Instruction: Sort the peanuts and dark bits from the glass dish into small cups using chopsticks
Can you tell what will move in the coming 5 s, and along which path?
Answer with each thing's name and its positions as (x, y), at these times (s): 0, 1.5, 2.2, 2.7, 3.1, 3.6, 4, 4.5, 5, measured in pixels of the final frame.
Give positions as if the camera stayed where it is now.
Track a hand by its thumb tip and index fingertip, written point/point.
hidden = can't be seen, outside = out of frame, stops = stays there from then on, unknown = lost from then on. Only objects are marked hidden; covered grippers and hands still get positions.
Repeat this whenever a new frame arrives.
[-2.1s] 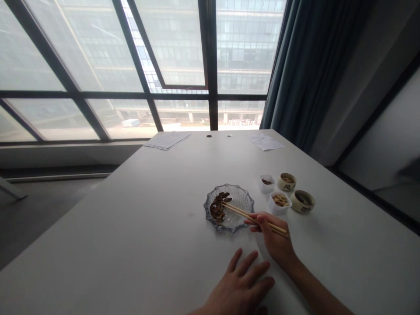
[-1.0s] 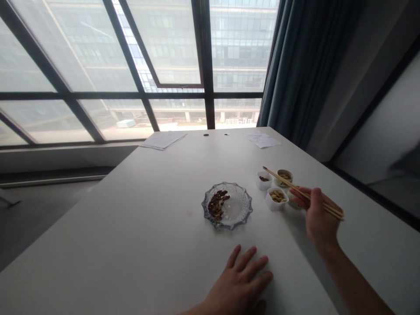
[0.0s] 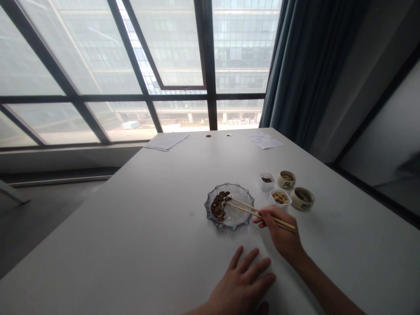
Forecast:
pair of wooden chopsticks: (261, 215) (264, 214) (307, 195) (277, 207) (262, 214) (260, 214) (259, 215) (259, 216) (308, 196)
small dark bit: hidden hidden hidden hidden hidden hidden hidden (225, 202) (269, 167)
right hand: (261, 209)/(257, 215) (271, 206)/(262, 213) (317, 190)/(303, 193) (284, 202)/(275, 203) (262, 210)/(258, 213) (259, 212)/(255, 216) (261, 211)/(255, 218) (264, 209)/(256, 216) (318, 190)/(303, 193)

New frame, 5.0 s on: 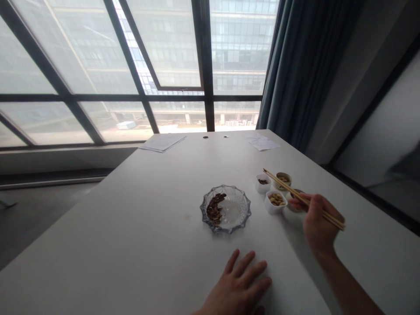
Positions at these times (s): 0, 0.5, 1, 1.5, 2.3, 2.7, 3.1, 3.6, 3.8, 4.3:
pair of wooden chopsticks: (303, 199) (287, 203) (253, 220) (275, 206) (272, 210) (248, 223) (248, 223) (247, 221) (253, 215) (300, 198)
small dark bit: hidden hidden (218, 209) (234, 186) hidden hidden hidden hidden hidden hidden
small dark bit: hidden hidden hidden hidden hidden hidden hidden (211, 208) (215, 198) (265, 172)
right hand: (313, 193)/(298, 196) (293, 196)/(284, 200) (258, 213)/(250, 221) (285, 199)/(274, 203) (281, 202)/(270, 206) (253, 217)/(247, 224) (251, 218)/(245, 223) (251, 215)/(244, 220) (261, 208)/(253, 212) (313, 191)/(300, 195)

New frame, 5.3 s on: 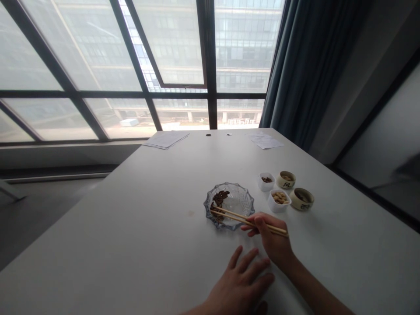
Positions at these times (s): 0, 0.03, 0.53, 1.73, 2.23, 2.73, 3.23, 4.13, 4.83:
pair of wooden chopsticks: (250, 221) (250, 221) (258, 217) (258, 221) (254, 222) (278, 205) (307, 196) (262, 222) (269, 216)
small dark bit: hidden hidden hidden hidden (217, 212) (236, 189) hidden hidden hidden
right hand: (255, 216)/(248, 223) (255, 216)/(247, 223) (265, 210)/(255, 215) (265, 211)/(256, 220) (258, 215)/(249, 222) (288, 196)/(277, 202) (316, 189)/(303, 193) (268, 209)/(258, 220) (279, 203)/(268, 212)

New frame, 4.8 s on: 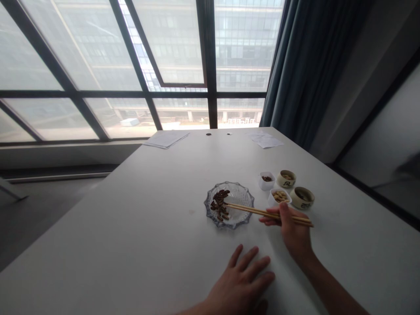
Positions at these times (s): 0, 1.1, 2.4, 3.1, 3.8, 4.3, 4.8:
pair of wooden chopsticks: (269, 214) (262, 218) (306, 195) (261, 217) (265, 218) (307, 194) (291, 201)
right hand: (279, 201)/(268, 210) (272, 208)/(259, 217) (318, 189)/(302, 192) (265, 208)/(257, 216) (275, 206)/(264, 216) (318, 187)/(304, 192) (305, 193)/(289, 199)

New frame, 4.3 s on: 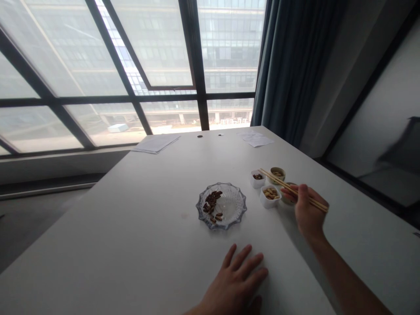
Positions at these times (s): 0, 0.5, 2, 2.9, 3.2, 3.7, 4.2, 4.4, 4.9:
pair of wooden chopsticks: (293, 190) (278, 198) (254, 219) (274, 204) (295, 190) (263, 211) (253, 218) (258, 213) (294, 191)
small brown bit: hidden hidden (216, 216) (232, 190) hidden hidden hidden hidden hidden
small brown bit: hidden hidden hidden hidden hidden hidden (215, 215) (219, 206) hidden
right hand: (302, 183)/(291, 188) (289, 189)/(277, 196) (257, 208)/(251, 219) (285, 194)/(273, 203) (302, 182)/(292, 188) (267, 201)/(261, 209) (254, 209)/(249, 218) (261, 204)/(256, 211) (302, 183)/(291, 187)

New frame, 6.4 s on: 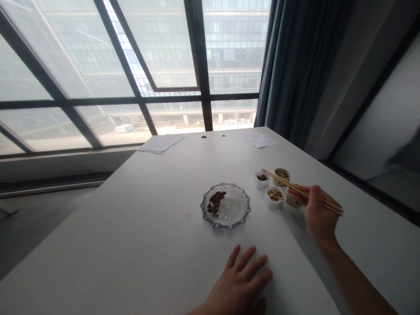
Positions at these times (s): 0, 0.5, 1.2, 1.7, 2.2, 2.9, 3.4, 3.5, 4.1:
pair of wooden chopsticks: (302, 191) (268, 209) (259, 215) (303, 190) (282, 199) (249, 218) (257, 213) (269, 206) (302, 194)
small dark bit: hidden hidden (218, 207) (265, 169) hidden hidden hidden hidden hidden
small dark bit: hidden hidden hidden hidden hidden hidden (220, 196) (231, 185) hidden
right hand: (312, 183)/(298, 188) (278, 200)/(266, 206) (266, 205)/(258, 212) (316, 182)/(301, 188) (293, 192)/(281, 196) (253, 213)/(245, 219) (264, 206)/(253, 210) (276, 199)/(265, 202) (312, 184)/(299, 188)

